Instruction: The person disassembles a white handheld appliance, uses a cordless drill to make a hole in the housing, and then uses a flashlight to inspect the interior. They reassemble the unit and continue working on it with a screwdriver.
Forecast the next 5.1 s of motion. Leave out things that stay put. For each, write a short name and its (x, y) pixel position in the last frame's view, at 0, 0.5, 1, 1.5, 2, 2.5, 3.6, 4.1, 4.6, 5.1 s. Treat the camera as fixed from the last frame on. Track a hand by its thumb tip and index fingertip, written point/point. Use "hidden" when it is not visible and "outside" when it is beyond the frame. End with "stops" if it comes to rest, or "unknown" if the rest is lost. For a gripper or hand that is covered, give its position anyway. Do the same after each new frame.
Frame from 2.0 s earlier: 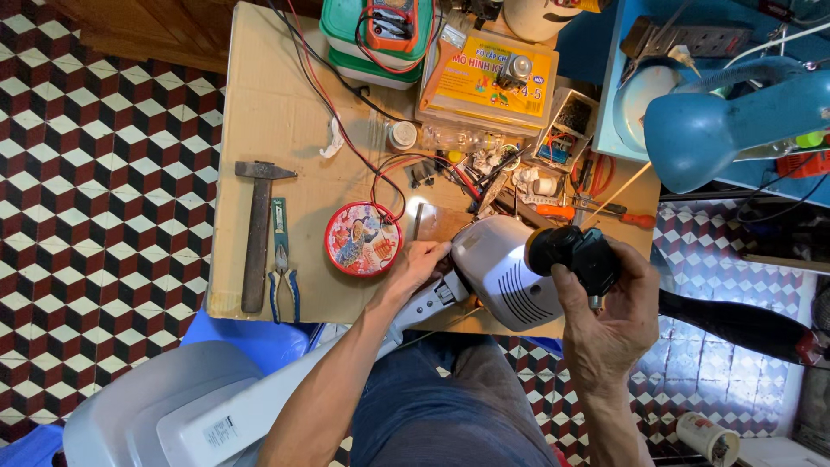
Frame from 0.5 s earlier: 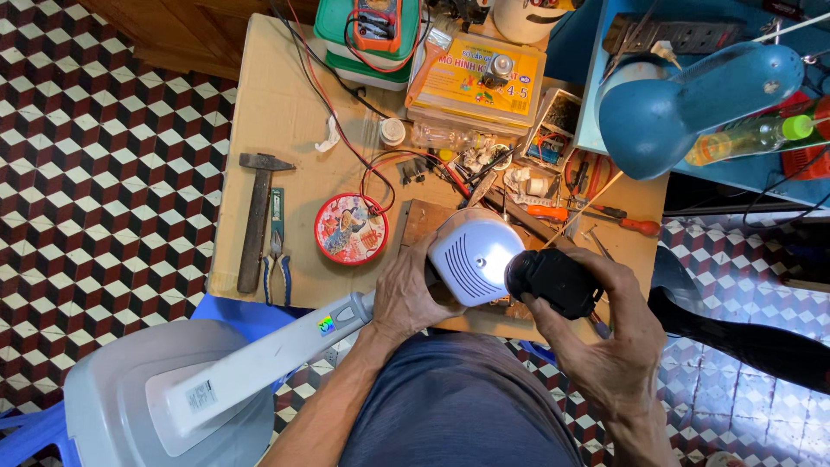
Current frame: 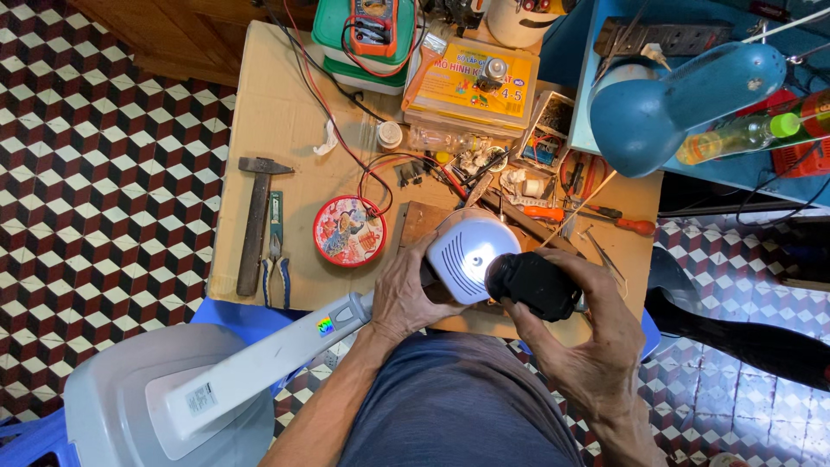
white and grey pedestal fan body: (279, 353) (282, 353) (283, 351) (283, 350) (292, 348) (299, 347) (293, 347) (294, 346) (318, 344) (341, 336)
black headlamp flashlight: (534, 284) (541, 285) (540, 290) (539, 283) (556, 286) (562, 286) (559, 280) (607, 278) (725, 282) (631, 226)
left hand: (469, 308)/(428, 232) (467, 309)/(430, 236) (468, 310)/(430, 234) (469, 307)/(432, 234) (471, 306)/(434, 233) (472, 305)/(434, 233) (465, 309)/(435, 233) (471, 305)/(438, 230) (487, 291)/(446, 223) (479, 298)/(448, 229)
right hand: (511, 307)/(551, 255) (517, 309)/(559, 259) (516, 315)/(561, 262) (513, 303)/(558, 258) (521, 310)/(570, 260) (529, 312)/(577, 263) (526, 305)/(574, 256) (576, 302)/(631, 266) (700, 286)/(727, 282) (622, 230)/(640, 232)

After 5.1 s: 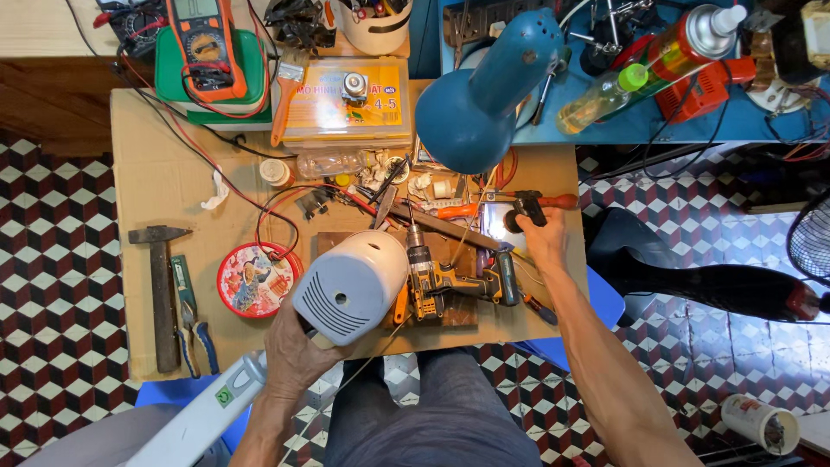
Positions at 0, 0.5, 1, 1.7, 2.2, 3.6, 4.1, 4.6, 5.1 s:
white and grey pedestal fan body: (195, 425) (196, 424) (196, 413) (195, 414) (202, 402) (198, 415) (197, 423) (193, 423) (199, 431)
black headlamp flashlight: (525, 211) (540, 216) (569, 222) (564, 220) (553, 215) (549, 222) stops
left hand: (362, 335)/(307, 276) (363, 334)/(303, 273) (360, 337)/(300, 272) (360, 338)/(298, 273) (355, 332)/(298, 270) (362, 335)/(304, 272) (362, 340)/(303, 275) (363, 339)/(302, 275) (363, 395)/(335, 348)
right hand: (522, 216)/(540, 213) (554, 213)/(550, 212) (583, 219)/(577, 220) (581, 217)/(562, 211) (576, 207)/(560, 202) (456, 226)/(459, 222) (447, 244)/(448, 246) (436, 245)/(437, 246) (452, 313)/(445, 308)

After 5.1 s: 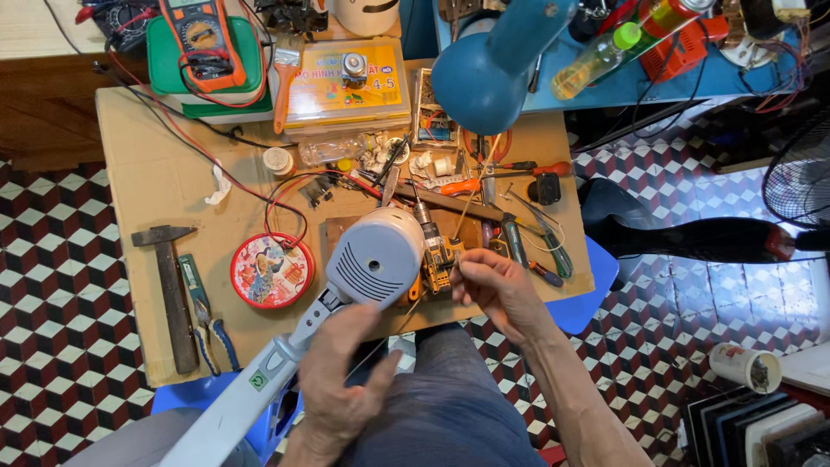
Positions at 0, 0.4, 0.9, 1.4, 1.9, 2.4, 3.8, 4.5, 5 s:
purple-handled screwdriver: (489, 195) (489, 195) (489, 195) (489, 195) (484, 214) (500, 172) (530, 331) (513, 357) (542, 383)
small metal screw: (455, 261) (476, 289) hidden hidden hidden hidden (419, 289) (398, 315) (420, 334)
left hand: (400, 349)/(369, 305) (468, 290)/(476, 284) (452, 274)/(456, 277) (462, 278)/(463, 282) (453, 281)/(457, 287) (478, 279)/(479, 284) (396, 288)/(417, 281) (384, 315)/(400, 304) (408, 340)/(422, 326)
right hand: (470, 268)/(461, 265) (484, 296)/(476, 300) (544, 262)/(548, 255) (506, 198)/(505, 197) (477, 196)/(484, 198) (506, 158)/(516, 163) (550, 359)/(537, 324) (519, 383)/(506, 347) (538, 401)/(519, 365)

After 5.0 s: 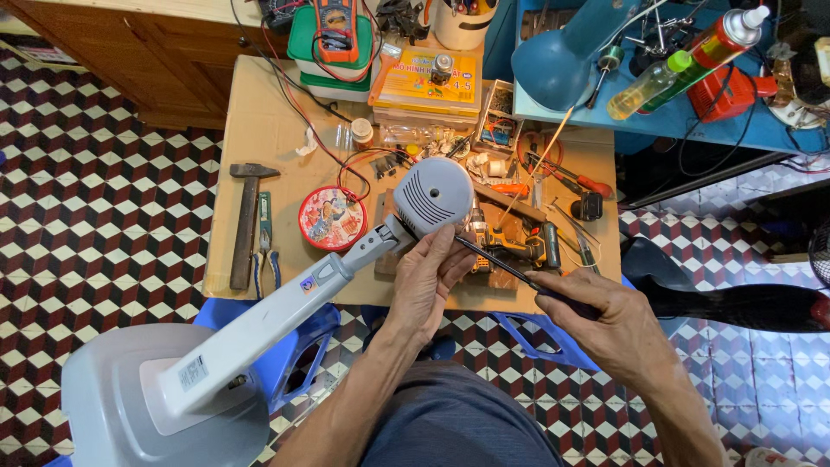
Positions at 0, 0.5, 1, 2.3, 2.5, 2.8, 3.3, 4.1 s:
purple-handled screwdriver: (551, 293) (560, 279) (529, 213) (457, 163) (450, 164) (452, 165) (440, 173) (431, 158)
small metal screw: (455, 233) (441, 228) (422, 211) hidden hidden hidden hidden hidden
left hand: (445, 232)/(458, 231) (432, 230)/(442, 227) (412, 221)/(432, 219) (425, 239)/(382, 182) (425, 239)/(382, 183) (426, 239)/(381, 183) (427, 238)/(382, 182) (434, 190)/(426, 173)
right hand: (544, 304)/(534, 275) (511, 284)/(511, 250) (462, 218)/(467, 205) (432, 182)/(434, 174) (427, 183)/(431, 171) (429, 183)/(433, 174) (422, 188)/(426, 177) (415, 181)/(425, 170)

